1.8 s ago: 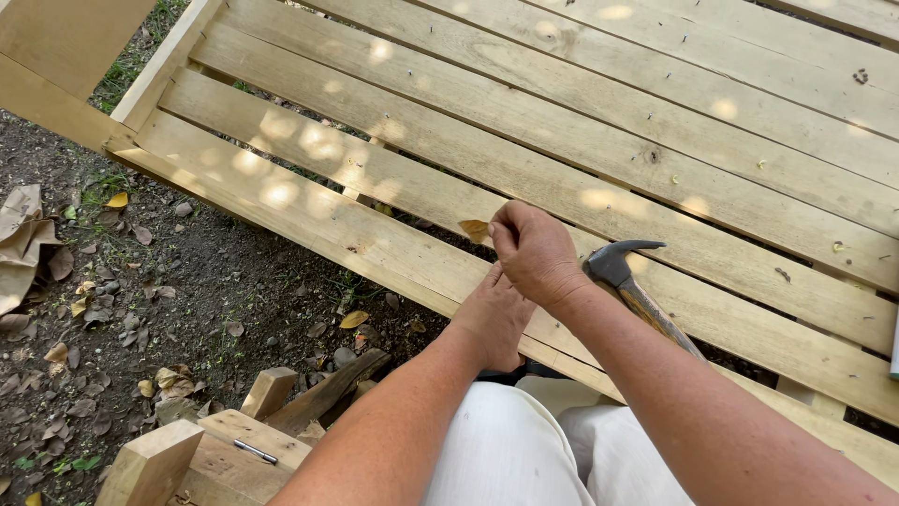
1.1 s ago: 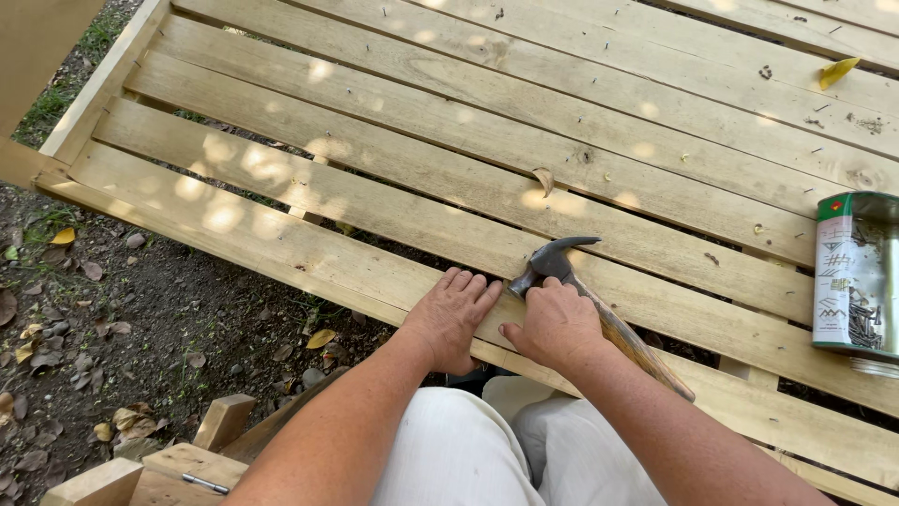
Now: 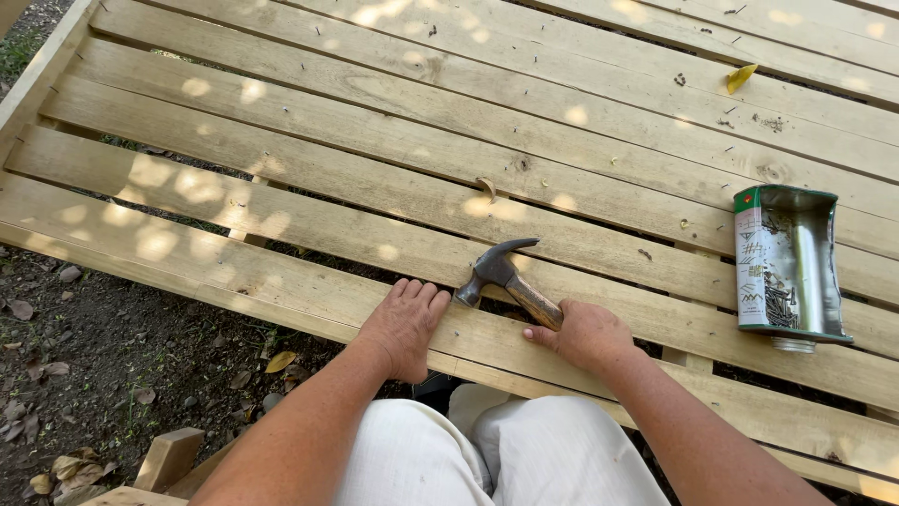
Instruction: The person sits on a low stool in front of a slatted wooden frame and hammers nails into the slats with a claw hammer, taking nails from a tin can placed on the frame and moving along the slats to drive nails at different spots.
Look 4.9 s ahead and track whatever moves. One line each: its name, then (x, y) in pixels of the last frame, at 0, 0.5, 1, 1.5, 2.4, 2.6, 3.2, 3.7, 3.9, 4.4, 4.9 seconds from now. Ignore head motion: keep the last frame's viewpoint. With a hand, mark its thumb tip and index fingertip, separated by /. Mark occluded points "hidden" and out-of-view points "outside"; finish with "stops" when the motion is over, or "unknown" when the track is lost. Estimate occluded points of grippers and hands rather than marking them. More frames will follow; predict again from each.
claw hammer with wooden handle: (551, 315) (533, 299) (562, 311) (548, 298) (545, 316) (554, 334) (541, 297) (540, 318) (540, 322) (516, 330) (514, 336)
left hand: (410, 362)/(440, 298) (438, 372)/(440, 286) (422, 372)/(437, 293) (424, 370)/(437, 294) (421, 369)/(435, 294) (430, 380)/(440, 295) (425, 302)/(422, 303) stops
right hand: (526, 335)/(564, 329) (513, 313)/(542, 298) (521, 303)/(522, 297) (519, 294)/(523, 293) (525, 330)/(537, 329) (532, 349)/(532, 325) (516, 328)/(534, 329) (542, 346)/(543, 336) (552, 349)/(548, 337) (537, 361)/(521, 339) (530, 356)/(523, 341)

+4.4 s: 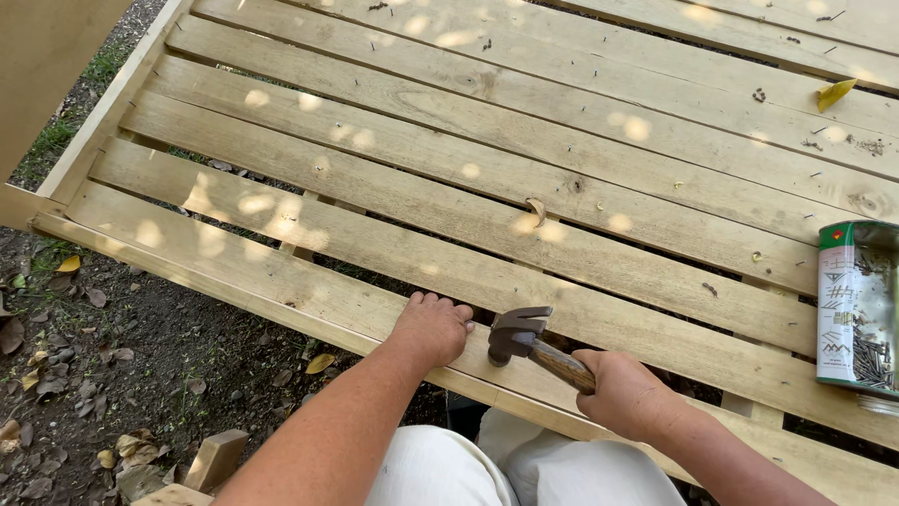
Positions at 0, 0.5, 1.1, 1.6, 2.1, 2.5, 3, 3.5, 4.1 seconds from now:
claw hammer with wooden handle: (565, 365) (563, 372) (582, 361) (576, 364) (571, 378) (589, 399) stops
cut-open tin can of nails: (860, 309) (860, 309) (860, 309) (860, 309) (860, 309) (860, 309) (860, 309) (860, 309) (890, 306)
left hand: (470, 322)/(465, 319) (471, 324)/(464, 323) (466, 319)/(464, 318) (472, 320)/(468, 315) (468, 316)/(466, 312) (479, 310)/(503, 265) (478, 294)/(501, 247) stops
right hand: (586, 399)/(568, 372) (579, 394)/(571, 375) (584, 382)/(588, 375) (585, 379)/(586, 370) (588, 403)/(578, 391) (596, 360)/(610, 356) (633, 368)/(645, 300) (634, 358)/(650, 310) (842, 331)/outside

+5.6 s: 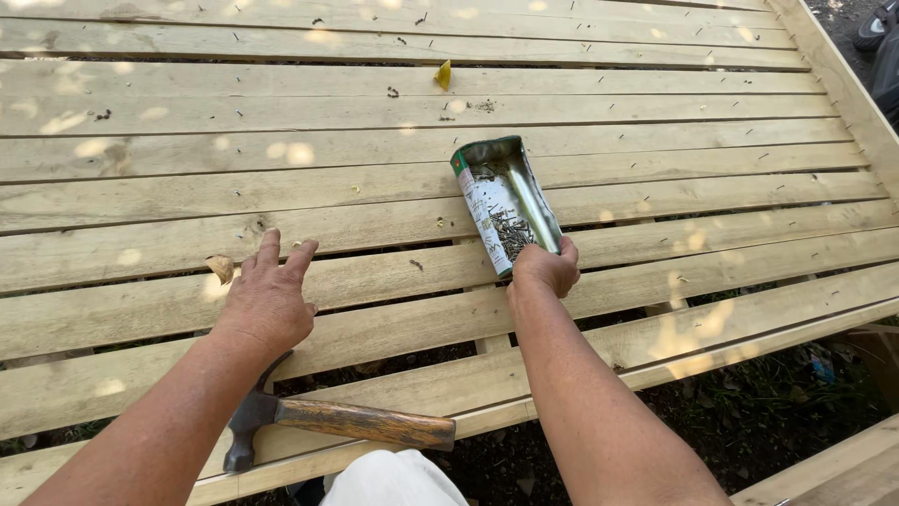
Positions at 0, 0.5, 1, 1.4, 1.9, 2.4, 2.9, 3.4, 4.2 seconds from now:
cut-open tin can of nails: (506, 205) (516, 163) stops
long pale wooden slat: (323, 343) (323, 343) (354, 334) (353, 332) (341, 334) (340, 334) (346, 332) (347, 335) (345, 325)
left hand: (307, 308)/(310, 241) (335, 318)/(337, 257) (319, 352)/(323, 297) (305, 369)/(308, 311) (299, 364)/(304, 310) (275, 369)/(303, 306) (275, 375)/(293, 309) (275, 378)/(289, 314) (268, 356)/(283, 307)
right hand: (530, 252)/(560, 241) (522, 229)/(557, 214) (480, 282)/(487, 285) (483, 288)/(487, 283) (491, 324)/(483, 285) (465, 335)/(445, 290) (472, 329)/(452, 290) (468, 337)/(445, 295) (467, 327)/(441, 284)

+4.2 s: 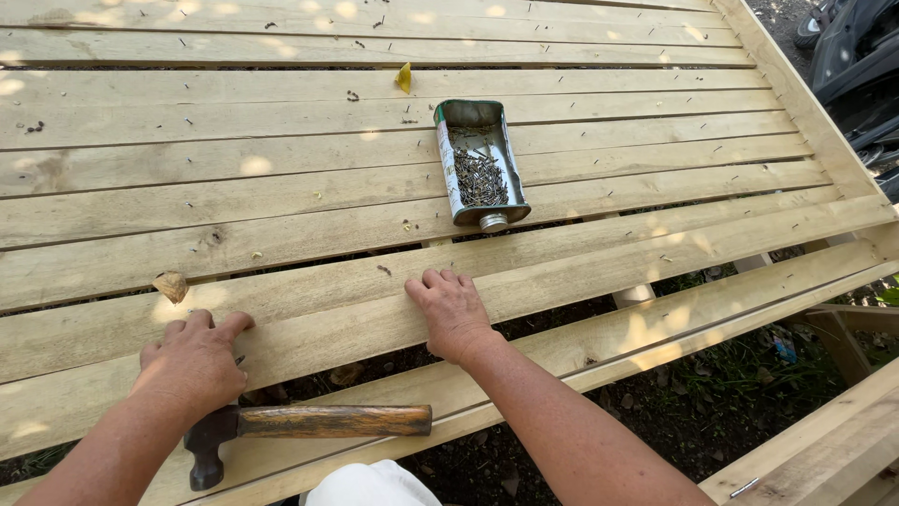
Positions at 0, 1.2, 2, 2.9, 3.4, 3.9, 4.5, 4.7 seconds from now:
claw hammer with wooden handle: (303, 420) (303, 420) (303, 420) (285, 392) (332, 367) (346, 275) (357, 273) (357, 273)
long pale wooden slat: (316, 340) (313, 350) (228, 363) (229, 359) (224, 361) (225, 360) (215, 362) (217, 363)
left hand: (233, 378)/(248, 325) (234, 377)/(255, 331) (184, 365)/(159, 341) (155, 389)/(130, 349) (147, 389)/(140, 348) (174, 391)/(163, 338) (199, 413)/(182, 331) (199, 413)/(182, 331)
right hand: (442, 334)/(413, 291) (441, 343)/(413, 297) (308, 349)/(309, 311) (279, 388)/(311, 361) (318, 382)/(323, 358) (312, 285)/(308, 264) (272, 384)/(303, 322) (280, 403)/(301, 317)

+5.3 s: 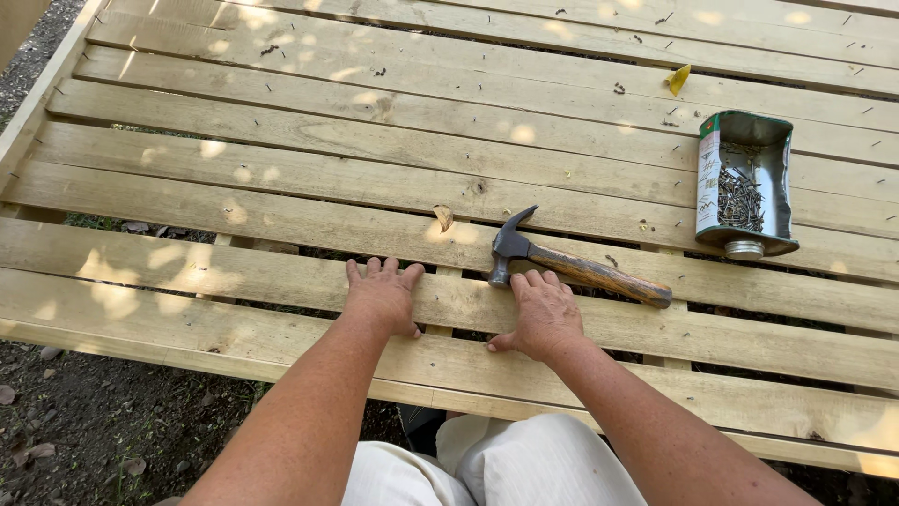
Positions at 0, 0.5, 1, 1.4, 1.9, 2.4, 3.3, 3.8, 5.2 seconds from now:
left hand: (416, 341)/(419, 268) (419, 339)/(419, 270) (408, 310)/(422, 257) (510, 328)/(484, 280) (519, 325)/(499, 263) (511, 353)/(494, 270) (512, 366)/(491, 279) stops
right hand: (487, 358)/(516, 286) (478, 346)/(519, 281) (481, 344)/(517, 279) (521, 343)/(551, 280) (524, 343)/(554, 284) (520, 349)/(554, 288) (518, 357)/(551, 292) (523, 373)/(552, 303) (522, 376)/(552, 297)

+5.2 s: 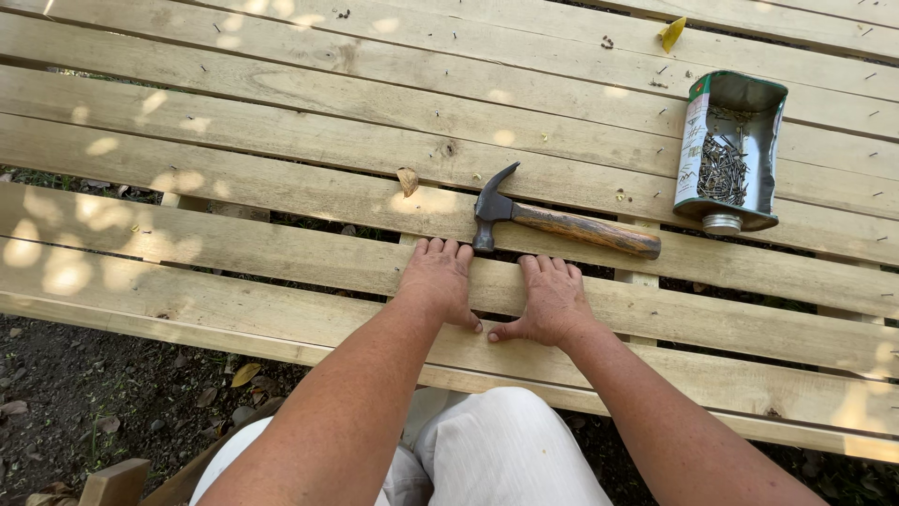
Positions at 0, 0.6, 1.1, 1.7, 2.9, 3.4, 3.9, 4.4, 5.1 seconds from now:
long pale wooden slat: (424, 274) (421, 273) (425, 273) (425, 278) (415, 264) (411, 264) (403, 262) stops
left hand: (476, 339)/(463, 254) (483, 330)/(461, 260) (479, 329)/(462, 260) (477, 336)/(459, 262) (447, 305)/(448, 241) (341, 276)/(363, 218) (340, 284)/(367, 225) (342, 283)/(371, 223) (342, 276)/(374, 218)
right hand: (489, 348)/(526, 267) (491, 339)/(525, 269) (489, 337)/(519, 271) (488, 341)/(523, 274) (531, 239)/(534, 195) (456, 262)/(453, 239) (436, 297)/(426, 232) stops

